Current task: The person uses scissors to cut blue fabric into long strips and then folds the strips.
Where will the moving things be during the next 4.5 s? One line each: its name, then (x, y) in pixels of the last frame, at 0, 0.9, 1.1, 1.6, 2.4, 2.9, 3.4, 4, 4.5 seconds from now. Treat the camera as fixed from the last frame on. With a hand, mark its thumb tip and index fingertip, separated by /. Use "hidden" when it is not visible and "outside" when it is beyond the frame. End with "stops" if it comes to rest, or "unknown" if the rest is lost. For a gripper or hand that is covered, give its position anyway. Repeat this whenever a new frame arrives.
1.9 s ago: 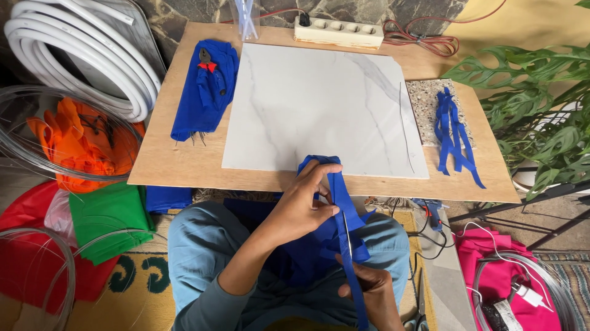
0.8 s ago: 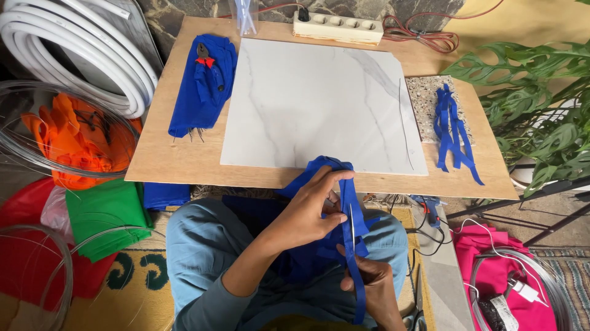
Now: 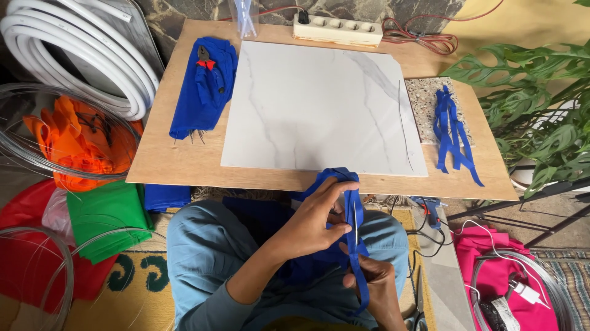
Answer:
black-handled scissors: (357, 243) (354, 255) (354, 255) (354, 254) (358, 251) (357, 252) (362, 259) (355, 256) (357, 254)
left hand: (346, 229)/(358, 185) (343, 212)/(352, 187) (344, 214)/(353, 187) (347, 220)/(356, 189) (352, 226)/(361, 194) (352, 228)/(363, 196) (340, 232)/(358, 204) (348, 230)/(357, 196) (352, 234)/(360, 197)
right hand: (340, 276)/(341, 248) (343, 280)/(337, 250) (341, 279)/(339, 249) (342, 279)/(340, 251) (345, 276)/(344, 248) (342, 276)/(343, 249) (369, 295)/(345, 269) (343, 280)/(342, 278) (343, 276)/(339, 258)

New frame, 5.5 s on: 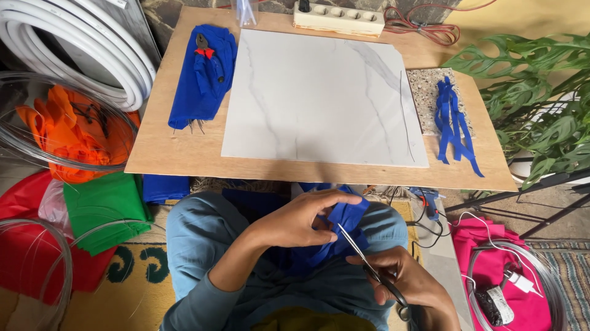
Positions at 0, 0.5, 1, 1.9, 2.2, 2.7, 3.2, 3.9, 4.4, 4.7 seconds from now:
black-handled scissors: (366, 262) (366, 267) (366, 267) (371, 267) (403, 226) (479, 202) (482, 67) (378, 117) (372, 117) (375, 93)
large piece of blue fabric: (330, 239) (333, 242) (334, 242) (334, 242) (330, 228) (344, 216) (350, 207) (340, 197) (329, 204) (325, 204)
narrow blue fabric strip: hidden hidden hidden hidden (361, 240) (431, 219) (461, 99) (435, 116) stops
left hand: (331, 236)/(361, 201) (326, 248)/(361, 217) (326, 247)/(362, 217) (328, 246)/(362, 211) (351, 214)/(356, 165) (362, 179)/(359, 148) (355, 180)/(354, 154) (341, 162)/(343, 131) (329, 154)/(326, 124) (316, 136)/(314, 120)
right hand: (367, 294)/(350, 266) (369, 294)/(352, 270) (368, 293)/(353, 272) (368, 290)/(355, 272) (366, 245)/(375, 239) (444, 215)/(454, 202) (467, 86)/(484, 63) (383, 133)/(388, 122) (378, 133)/(381, 121) (370, 117)/(391, 95)

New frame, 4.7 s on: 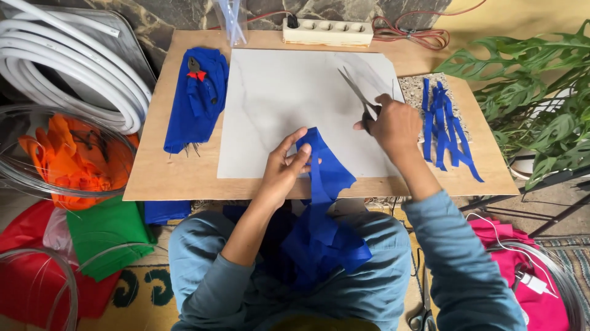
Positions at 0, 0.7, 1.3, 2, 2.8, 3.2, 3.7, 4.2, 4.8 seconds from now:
black-handled scissors: (364, 103) (315, 151) (377, 146) (352, 176) (371, 148) (389, 173) (351, 255) (347, 244) (355, 241)
large piece of blue fabric: (321, 216) (319, 221) (319, 210) (323, 198) (339, 187) (331, 182) (336, 182) (324, 185) (322, 190)
left hand: (307, 149)/(305, 133) (322, 153)/(335, 131) (306, 139)/(308, 110) (278, 121)/(275, 94) (342, 217)/(345, 199) (344, 202)/(351, 188) (350, 192)/(343, 173) (349, 202)/(345, 187) (355, 211)/(345, 189)
right hand: (361, 127)/(380, 103) (329, 182)/(333, 145) (351, 166)/(358, 146) (340, 198)/(346, 178) (352, 171)/(362, 153) (372, 185)/(383, 156) (358, 273)/(333, 255) (341, 256)/(331, 248) (346, 257)/(342, 235)

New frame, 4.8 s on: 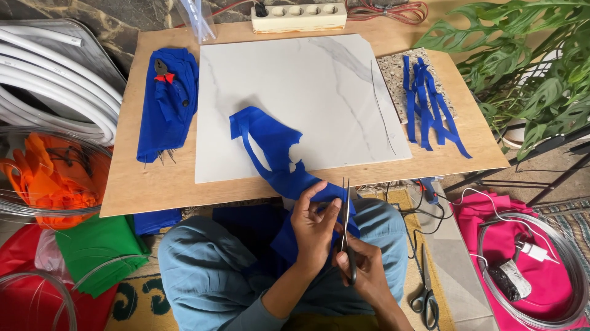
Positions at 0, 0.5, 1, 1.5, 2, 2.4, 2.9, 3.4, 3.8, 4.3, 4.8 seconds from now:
black-handled scissors: (345, 235) (348, 238) (351, 239) (352, 238) (352, 240) (355, 241) (355, 241) (356, 274) (348, 258) (345, 255) (344, 254)
large piece of blue fabric: (304, 187) (301, 193) (302, 193) (301, 193) (302, 194) (304, 189) (305, 192) (313, 176) (310, 178) (305, 176) (305, 178)
left hand: (340, 206)/(328, 184) (341, 211)/(328, 190) (345, 214)/(331, 191) (347, 214)/(331, 190) (347, 214)/(334, 190) (350, 215)/(339, 189) (351, 216)/(339, 191) (327, 198)/(331, 179) (319, 201)/(326, 188) (315, 205)/(323, 185) (310, 209)/(321, 189)
right hand: (336, 253)/(332, 230) (339, 261)/(334, 237) (342, 263)/(335, 234) (341, 262)/(338, 233) (339, 263)/(339, 233) (344, 262)/(341, 234) (341, 263)/(343, 234) (369, 312)/(336, 284) (354, 289)/(329, 261) (349, 285)/(327, 254) (346, 285)/(327, 254)

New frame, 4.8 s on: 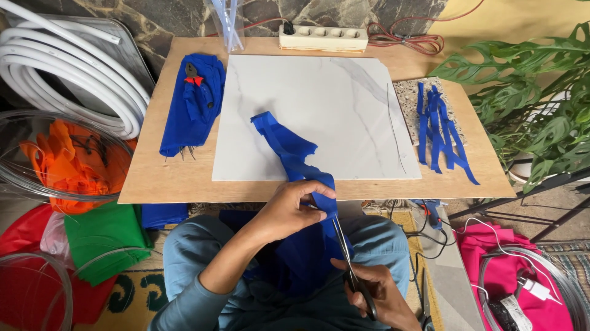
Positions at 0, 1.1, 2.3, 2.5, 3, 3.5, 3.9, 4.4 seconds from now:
large piece of blue fabric: (319, 186) (321, 196) (327, 201) (328, 202) (327, 206) stops
left hand: (322, 216)/(334, 198) (325, 222)/(338, 197) (332, 234)/(348, 205) (333, 238)/(350, 207) (320, 217)/(328, 197) (318, 228)/(322, 193) (321, 234)/(325, 200) (322, 237)/(324, 197)
right hand: (351, 294)/(332, 263) (341, 295)/(336, 265) (340, 288)/(337, 284) (343, 287)/(337, 261) (334, 295)/(337, 261) (333, 299)/(323, 275) (333, 297)/(324, 267) (331, 295)/(326, 267)

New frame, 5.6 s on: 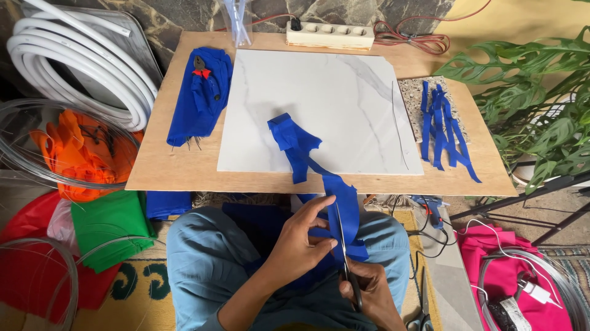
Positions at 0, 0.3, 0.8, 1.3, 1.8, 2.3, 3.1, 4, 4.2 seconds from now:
large piece of blue fabric: (336, 204) (336, 205) (338, 206) (330, 207) (329, 209) (333, 212) (337, 217) (328, 217) (330, 220)
left hand: (334, 246)/(336, 198) (334, 247)/(334, 198) (334, 254)/(334, 201) (319, 219)/(320, 180) (322, 230)/(325, 185) (325, 233)/(327, 188) (334, 246)/(337, 197) (325, 224)/(328, 186) (328, 231)/(332, 193)
right hand: (339, 282)/(330, 276) (336, 283)/(329, 266) (336, 281)/(333, 265) (326, 289)/(329, 260) (333, 288)/(326, 261) (330, 288)/(329, 261) (338, 282)/(332, 263) (334, 290)/(327, 274) (335, 289)/(328, 270)

